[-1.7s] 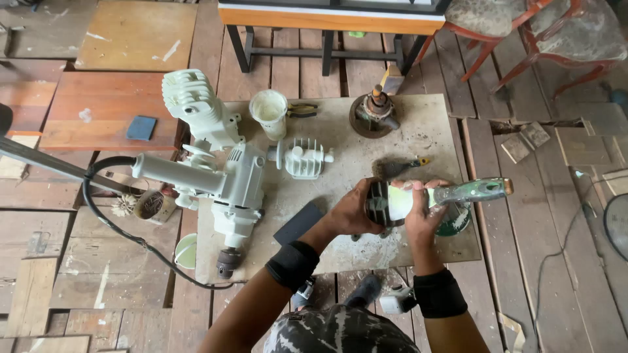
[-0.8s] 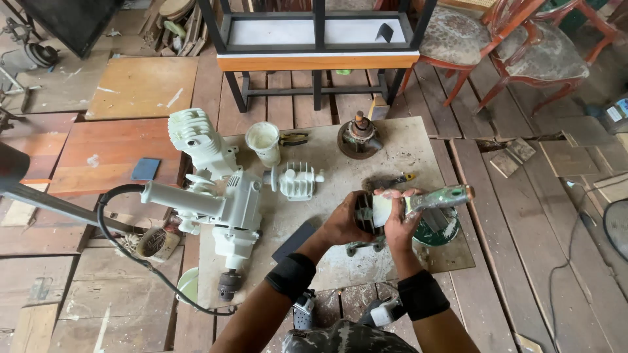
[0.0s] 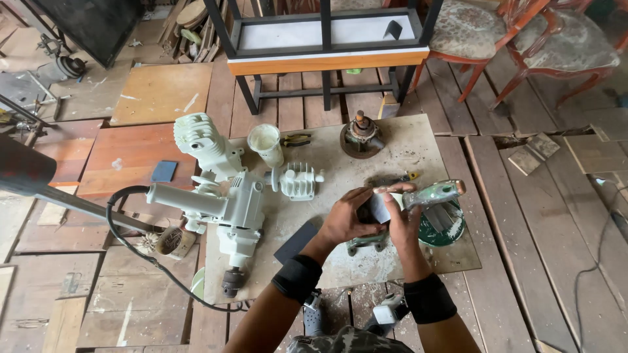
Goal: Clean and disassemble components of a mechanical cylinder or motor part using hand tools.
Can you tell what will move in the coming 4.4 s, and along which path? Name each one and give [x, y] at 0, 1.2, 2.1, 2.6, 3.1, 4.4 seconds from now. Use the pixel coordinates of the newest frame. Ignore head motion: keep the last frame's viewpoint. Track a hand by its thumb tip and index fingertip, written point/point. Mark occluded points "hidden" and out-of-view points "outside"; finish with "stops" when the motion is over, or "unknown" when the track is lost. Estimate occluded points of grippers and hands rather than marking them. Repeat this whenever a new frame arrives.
left hand: [381, 230]/[373, 189] [351, 182]/[374, 191] [354, 185]/[372, 196] [348, 183]/[372, 191] stops
right hand: [390, 194]/[394, 188] [410, 185]/[409, 194] [396, 175]/[402, 180] [397, 182]/[403, 185] [408, 178]/[407, 187] [398, 192]/[404, 194]

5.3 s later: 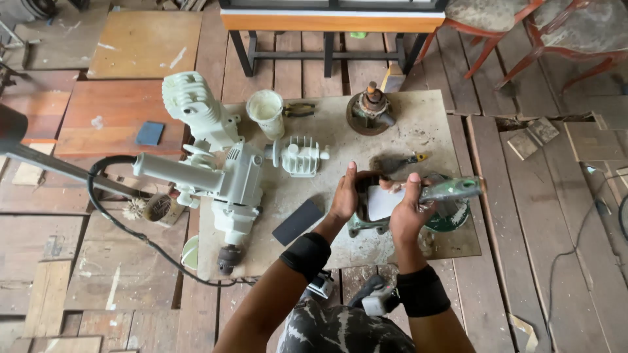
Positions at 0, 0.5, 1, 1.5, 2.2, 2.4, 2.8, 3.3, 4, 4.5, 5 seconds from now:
green-handled metal putty knife: [425, 194] [417, 184] [416, 174] [424, 180] [425, 192] [424, 185] [420, 183] [426, 197] [423, 178] [417, 186] [461, 193]
right hand: [413, 175]/[409, 183] [400, 167]/[399, 174] [398, 160]/[404, 162] [398, 171]/[402, 182] [402, 182]/[411, 186] [401, 178]/[411, 181] [395, 175]/[404, 188] [401, 189]/[410, 201] [404, 167]/[408, 173] [392, 181]/[401, 187] [435, 178]/[438, 186]

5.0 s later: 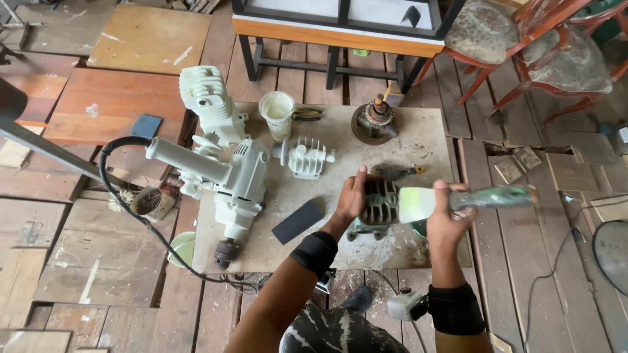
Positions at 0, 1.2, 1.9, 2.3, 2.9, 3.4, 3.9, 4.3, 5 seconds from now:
green-handled metal putty knife: [463, 199] [427, 192] [437, 196] [448, 197] [432, 195] [444, 196] [430, 190] [439, 192] [427, 186]
right hand: [440, 184]/[441, 192] [408, 184]/[416, 184] [420, 183]/[426, 185] [431, 181]/[433, 186] [412, 185]/[421, 183] [425, 182]/[430, 183] [412, 180]/[421, 177] [422, 178]/[426, 180] [409, 178]/[418, 182]

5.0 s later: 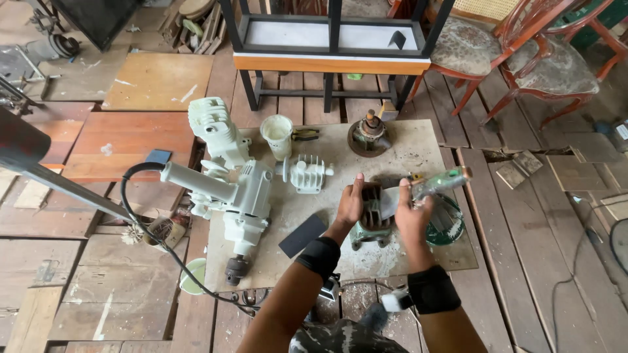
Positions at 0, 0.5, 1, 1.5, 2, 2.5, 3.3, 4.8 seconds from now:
green-handled metal putty knife: [422, 189] [419, 191] [454, 193] [451, 193] [432, 186] [434, 190] [425, 188] [418, 183]
left hand: [359, 174]/[377, 187] [362, 174]/[377, 185] [363, 175]/[368, 195] [366, 174]/[377, 191] [363, 174]/[368, 196] [360, 173]/[371, 189] [363, 174]/[370, 195] [359, 175]/[374, 187]
right hand: [404, 183]/[413, 187] [401, 184]/[410, 186] [434, 177]/[440, 178] [428, 179]/[435, 180] [412, 177]/[418, 178] [415, 176]/[424, 178] [408, 184]/[421, 184] [400, 175]/[403, 178]

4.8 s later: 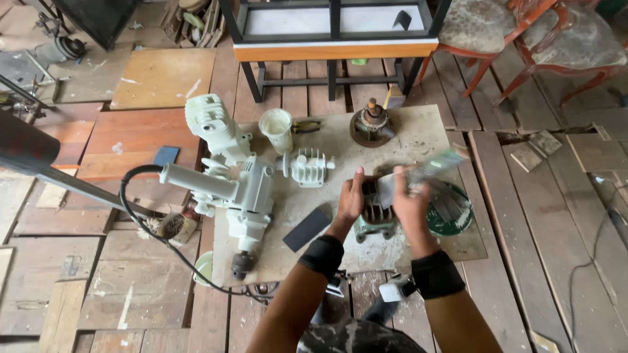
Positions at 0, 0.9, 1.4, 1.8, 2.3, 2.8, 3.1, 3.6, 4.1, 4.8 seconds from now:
green-handled metal putty knife: [419, 175] [432, 181] [423, 187] [425, 189] [424, 190] [415, 195] [418, 193] [415, 184] [411, 179] [410, 182]
right hand: [400, 167]/[404, 170] [404, 174]/[409, 177] [397, 180]/[403, 179] [399, 183]/[407, 179] [401, 184]/[406, 182] [396, 186]/[402, 183] [397, 188]/[403, 187] [392, 178]/[396, 180] [389, 174]/[393, 179] [396, 177]/[398, 180]

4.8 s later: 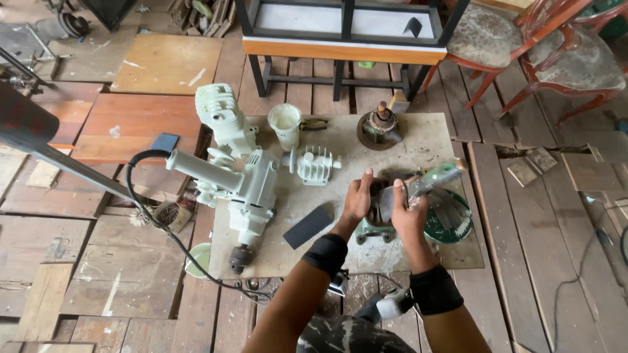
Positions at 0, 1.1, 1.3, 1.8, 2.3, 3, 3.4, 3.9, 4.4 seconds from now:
green-handled metal putty knife: [417, 187] [419, 184] [415, 180] [415, 179] [465, 202] [479, 200] [469, 193] [435, 160] [419, 153]
left hand: [368, 172]/[377, 193] [368, 171]/[377, 188] [368, 171]/[371, 194] [368, 171]/[367, 195] [365, 171]/[366, 198] [361, 164]/[354, 159] [390, 201]/[374, 180] [407, 224]/[369, 178] [412, 230]/[372, 181]
right hand: [404, 180]/[405, 184] [400, 181]/[401, 185] [398, 181]/[401, 185] [400, 180]/[399, 186] [442, 188]/[442, 189] [456, 196]/[462, 192] [457, 191]/[460, 184] [425, 160]/[427, 150] [408, 154]/[409, 149]

